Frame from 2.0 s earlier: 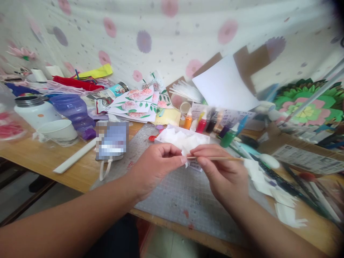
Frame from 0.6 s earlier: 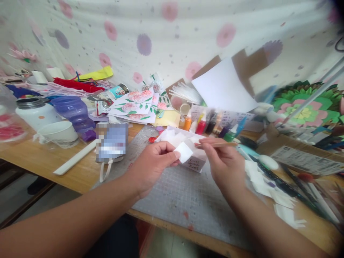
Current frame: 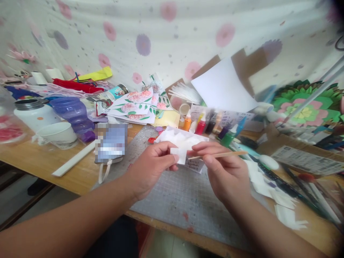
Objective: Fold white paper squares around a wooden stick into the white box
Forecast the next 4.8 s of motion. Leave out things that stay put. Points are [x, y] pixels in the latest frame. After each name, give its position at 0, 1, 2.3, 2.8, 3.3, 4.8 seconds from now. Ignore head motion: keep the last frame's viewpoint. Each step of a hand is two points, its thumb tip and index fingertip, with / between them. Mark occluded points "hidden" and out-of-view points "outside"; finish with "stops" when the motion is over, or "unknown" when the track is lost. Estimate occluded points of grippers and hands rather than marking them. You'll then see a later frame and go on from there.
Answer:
thin wooden stick: [217, 155] [220, 162] [218, 161] [219, 159] [221, 160] [222, 167]
white paper square: [179, 156] [181, 165] [183, 168] [184, 165] stops
left hand: [181, 156]/[181, 159] [186, 165]/[185, 169] [189, 167]/[186, 169] [185, 162]/[184, 166] [185, 157]/[181, 163] [188, 158]/[188, 167]
right hand: [204, 158]/[202, 158] [204, 164]/[201, 162] [200, 165]/[197, 165] [202, 163]/[200, 163] [203, 162]/[199, 163] [200, 166]/[195, 164]

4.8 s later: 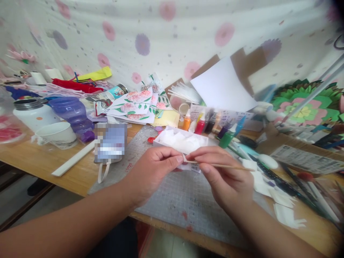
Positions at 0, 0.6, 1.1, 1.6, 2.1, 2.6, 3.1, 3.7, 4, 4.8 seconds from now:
thin wooden stick: [220, 166] [219, 163] [220, 162] [218, 162] [217, 162] [219, 151] [221, 153] [219, 160] [217, 164] [219, 152]
white paper square: [183, 162] [183, 162] [183, 165] [182, 165] [183, 165] [183, 156] [186, 158] [185, 154] [183, 153] [183, 156]
left hand: [187, 158]/[187, 166] [187, 159]/[186, 167] [185, 158]/[186, 167] [186, 158]/[186, 167] [187, 159]/[185, 167] [181, 157]/[182, 165] [182, 160]/[180, 168] [186, 162]/[185, 166] [187, 160]/[184, 169] [182, 159]/[175, 167]
right hand: [199, 165]/[194, 163] [199, 163]/[195, 162] [200, 164]/[197, 162] [198, 164]/[193, 163] [197, 162]/[192, 162] [205, 152]/[202, 151] [204, 155]/[202, 156] [199, 159]/[194, 159] [197, 163]/[191, 163] [206, 152]/[206, 157]

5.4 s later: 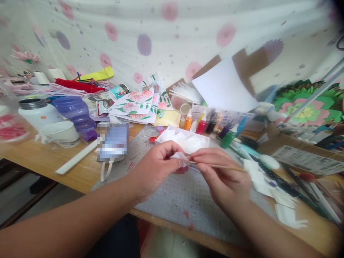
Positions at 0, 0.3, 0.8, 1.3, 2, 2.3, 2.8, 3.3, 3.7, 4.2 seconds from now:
thin wooden stick: [218, 166] [220, 160] [225, 161] [225, 161] [224, 163] [223, 163] [223, 163] [222, 164] [222, 164] hidden
left hand: [190, 161]/[186, 159] [189, 156]/[184, 158] [188, 162]/[185, 164] [189, 163]/[188, 169] [190, 165]/[187, 170] [190, 166]/[186, 171] stops
right hand: [198, 164]/[193, 163] [201, 160]/[199, 158] [205, 163]/[205, 163] [210, 164]/[208, 161] [207, 167]/[205, 163] [206, 167]/[204, 163] stops

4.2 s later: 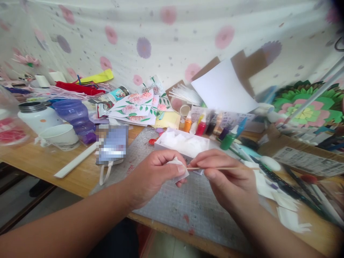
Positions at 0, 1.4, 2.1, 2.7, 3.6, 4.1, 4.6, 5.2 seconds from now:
white paper square: [179, 169] [179, 168] [179, 167] [178, 166] [188, 156] [186, 157] [186, 159] [187, 160]
left hand: [188, 169]/[185, 177] [185, 163]/[183, 174] [187, 163]/[182, 176] [186, 163]/[179, 173] [185, 164]/[184, 167] [182, 164]/[183, 173] [184, 164]/[184, 170] [180, 165]/[180, 171]

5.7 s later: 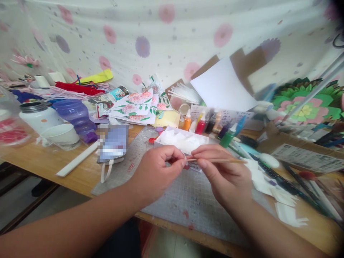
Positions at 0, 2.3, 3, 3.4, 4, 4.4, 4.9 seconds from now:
thin wooden stick: [217, 161] hidden [209, 121] [198, 125] [204, 121] [203, 135] [201, 134]
white paper square: [185, 157] [165, 137] [168, 140] [171, 138] [171, 144] [171, 141] [170, 140]
left hand: [185, 160]/[184, 168] [164, 140]/[159, 144] [168, 142]/[163, 147] [172, 143]/[168, 149] [170, 143]/[167, 146] [167, 143]/[166, 143] [168, 144]/[167, 142]

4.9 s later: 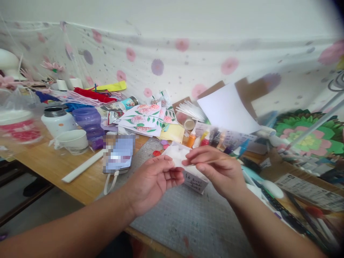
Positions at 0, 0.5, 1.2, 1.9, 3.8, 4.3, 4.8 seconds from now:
thin wooden stick: [210, 162] [207, 164] [206, 159] hidden hidden [205, 188] [203, 183]
white paper square: [179, 161] [178, 160] [180, 159] [201, 143] hidden hidden hidden
white paper square: hidden hidden hidden hidden [254, 197] [224, 195] [186, 193]
left hand: [175, 163]/[176, 162] [175, 162]/[175, 162] [186, 167]/[181, 162] [171, 158]/[174, 147] [204, 224]/[208, 220] [205, 207]/[191, 200] [186, 192]/[183, 194]
right hand: [195, 165]/[188, 166] [197, 167]/[192, 168] [189, 160]/[187, 166] [203, 140]/[202, 146] [251, 198]/[263, 211] [196, 196]/[200, 210] [193, 185]/[188, 192]

